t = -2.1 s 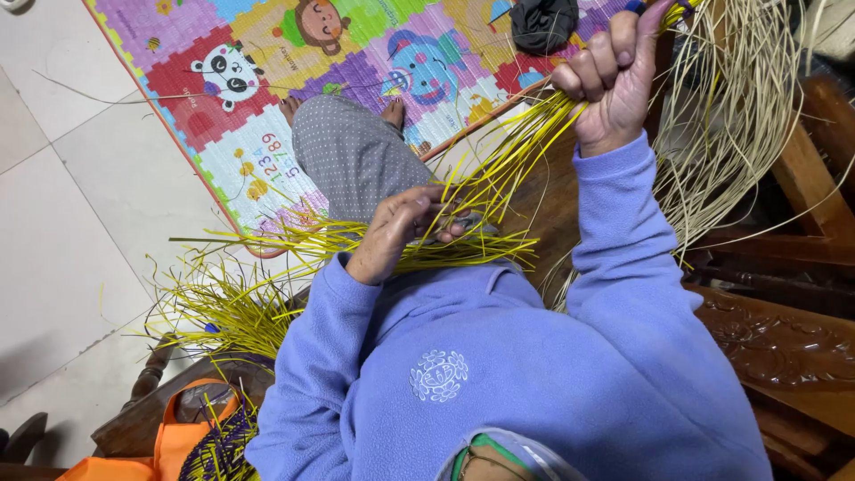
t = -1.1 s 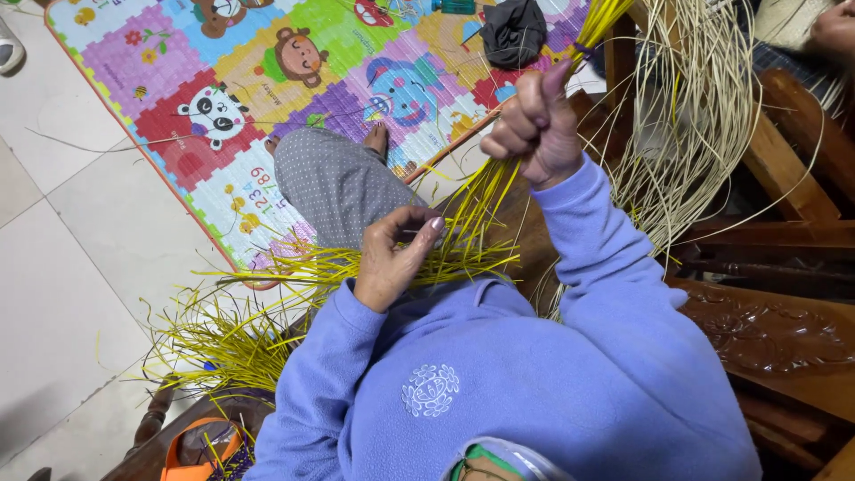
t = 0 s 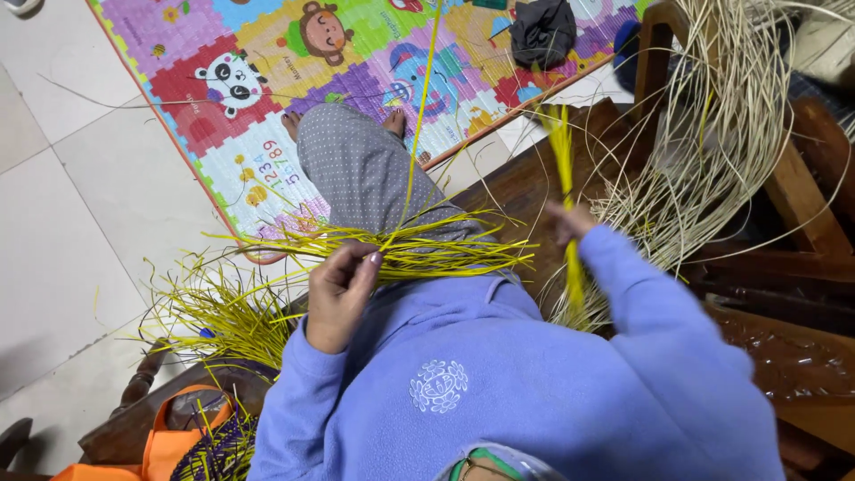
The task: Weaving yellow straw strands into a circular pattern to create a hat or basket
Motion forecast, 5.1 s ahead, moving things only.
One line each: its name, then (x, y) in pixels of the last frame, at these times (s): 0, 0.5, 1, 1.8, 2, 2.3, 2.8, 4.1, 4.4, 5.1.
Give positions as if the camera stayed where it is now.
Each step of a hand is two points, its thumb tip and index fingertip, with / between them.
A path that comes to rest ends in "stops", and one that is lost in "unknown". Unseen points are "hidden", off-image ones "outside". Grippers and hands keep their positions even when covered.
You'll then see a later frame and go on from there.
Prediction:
yellow straw weaving piece: (387, 251) (387, 251) (377, 257) (364, 264) (358, 266) (352, 274) (350, 268) (360, 265) (362, 262) (367, 261)
small tied bundle of yellow straw: (569, 214) (521, 214) stops
left hand: (379, 254)/(380, 249) (397, 259)/(400, 254) (366, 261)/(362, 251) (357, 265)/(374, 260) (335, 263)/(355, 259) (326, 262)/(348, 257) (306, 264)/(326, 254) (260, 328)/(221, 315) (360, 275)/(356, 274) (366, 273)/(367, 275)
right hand: (544, 206)/(559, 226) (519, 185)/(516, 182) (452, 196)/(444, 215) (433, 302)/(445, 306) (446, 310)/(455, 311) (462, 325)/(461, 325) (456, 304)/(455, 307) (364, 265)/(371, 259) (362, 265)/(368, 259) (375, 270)/(373, 256)

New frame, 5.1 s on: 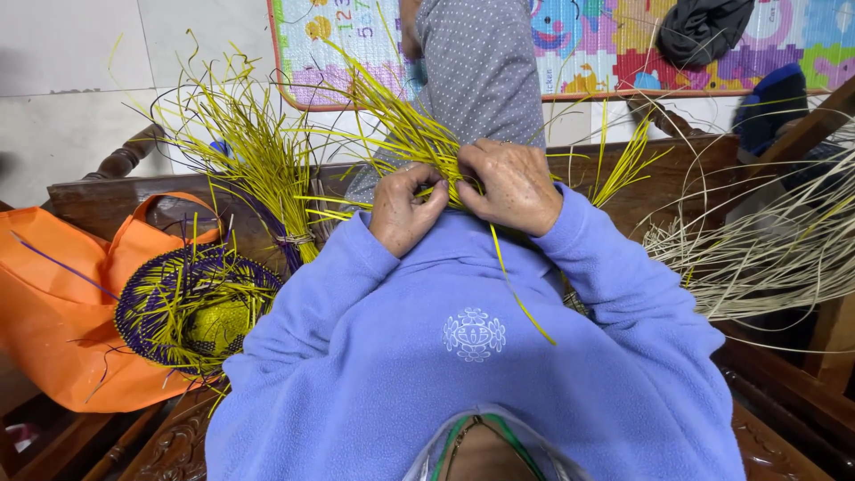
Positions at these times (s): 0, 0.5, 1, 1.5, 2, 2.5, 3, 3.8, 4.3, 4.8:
yellow straw weaving piece: (449, 171) (447, 173) (446, 171) (451, 168) (454, 172) (463, 147) (449, 147) (462, 144) (469, 160) (462, 154)
left hand: (446, 184)/(444, 186) (446, 185)/(444, 187) (443, 182)/(446, 181) (453, 188)/(449, 187) (446, 180)/(442, 189) (455, 168)/(451, 167) (454, 162)/(444, 162) (452, 157)/(449, 151) (441, 173)/(443, 178) (438, 174)/(439, 167)
right hand: (460, 187)/(464, 171) (455, 177)/(450, 170) (453, 188)/(450, 190) (459, 175)/(453, 174) (463, 194)/(468, 193) (469, 197)/(466, 187) (463, 177)/(451, 168) (491, 150)/(489, 141) (420, 240)/(403, 240) (434, 224)/(427, 217)

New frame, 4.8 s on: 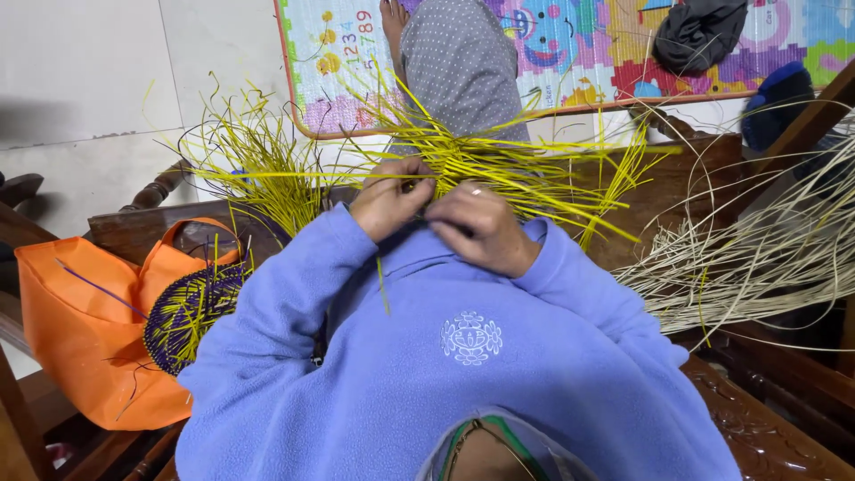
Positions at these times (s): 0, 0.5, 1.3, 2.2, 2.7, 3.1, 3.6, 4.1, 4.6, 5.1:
left hand: (436, 184)/(436, 178) (445, 184)/(449, 175) (433, 198)/(440, 200) (448, 173)/(452, 167) (444, 178)/(447, 173) (446, 180)/(449, 175) (451, 186)/(452, 183) (441, 197)/(446, 192) (446, 181)/(451, 179) (447, 183)/(447, 179)
right hand: (429, 227)/(423, 221) (455, 197)/(447, 184) (435, 186)/(427, 178) (460, 208)/(462, 210) (463, 208)/(472, 203) (461, 203)/(463, 202) (452, 165)/(442, 164) (424, 183)/(422, 172) (455, 213)/(455, 206) (468, 219)/(474, 219)

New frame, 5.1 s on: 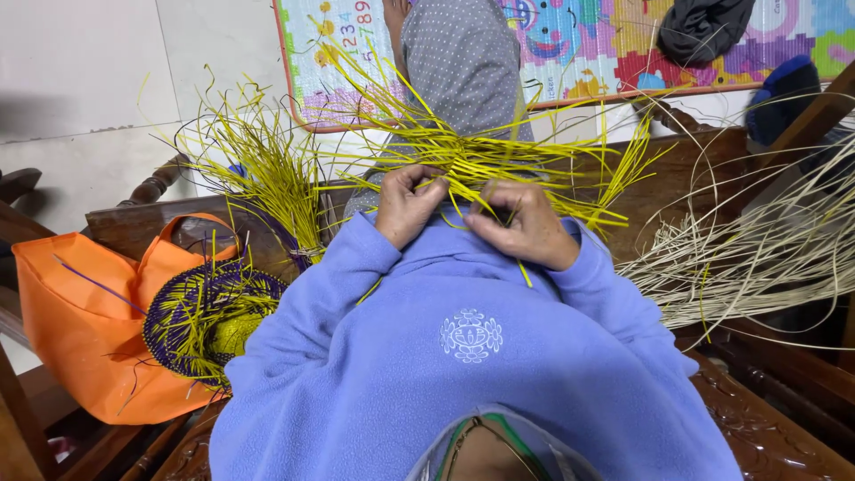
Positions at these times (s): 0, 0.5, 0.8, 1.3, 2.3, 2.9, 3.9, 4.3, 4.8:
right hand: (468, 218)/(474, 218) (465, 189)/(470, 183) (461, 205)/(462, 210) (451, 164)/(463, 154) (471, 184)/(471, 164) (468, 192)/(468, 176) (469, 192)/(470, 193) (448, 170)/(457, 168) (447, 168)/(453, 166)

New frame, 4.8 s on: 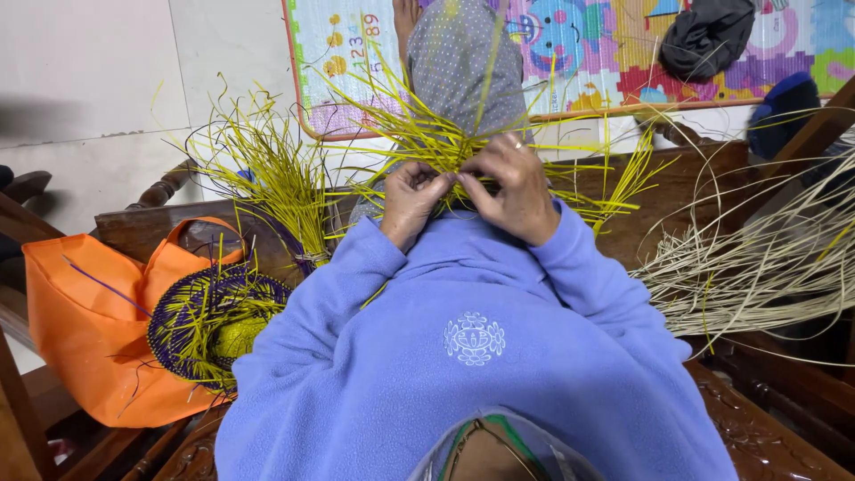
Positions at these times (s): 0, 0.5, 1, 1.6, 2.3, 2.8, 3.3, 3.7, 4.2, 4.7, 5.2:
left hand: (454, 174)/(445, 173) (454, 177)/(454, 167) (453, 173)/(451, 181) (449, 190)/(462, 180) (463, 194)/(461, 191) (459, 189)/(460, 185) (467, 181)/(465, 179) (462, 187)/(465, 184) (461, 176)/(465, 173) stops
right hand: (457, 173)/(462, 171) (460, 173)/(455, 165) (457, 212)/(451, 209) (499, 185)/(525, 109) (470, 202)/(482, 193) (490, 201)/(494, 202) (481, 188)/(476, 172) (466, 182)/(458, 173) (480, 192)/(468, 194) (466, 174)/(461, 170) (476, 194)/(469, 191)

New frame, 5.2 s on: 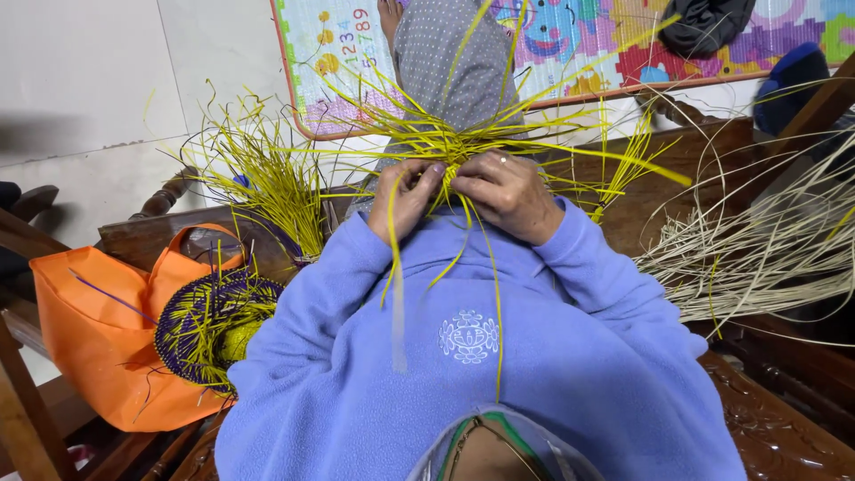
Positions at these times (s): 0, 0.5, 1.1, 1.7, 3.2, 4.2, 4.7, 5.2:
left hand: (446, 167)/(450, 173) (449, 185)/(447, 180) (449, 185)/(446, 180) (454, 186)/(449, 185) (457, 169)/(447, 174) (442, 182)/(440, 171) (437, 190)/(432, 195) (434, 177)/(430, 171)
right hand: (460, 189)/(454, 186) (450, 171)/(443, 168) (452, 177)/(447, 177) (453, 168)/(447, 171) (465, 184)/(456, 179) (449, 185)/(444, 180) (433, 182)/(440, 181) (440, 172)/(433, 170)

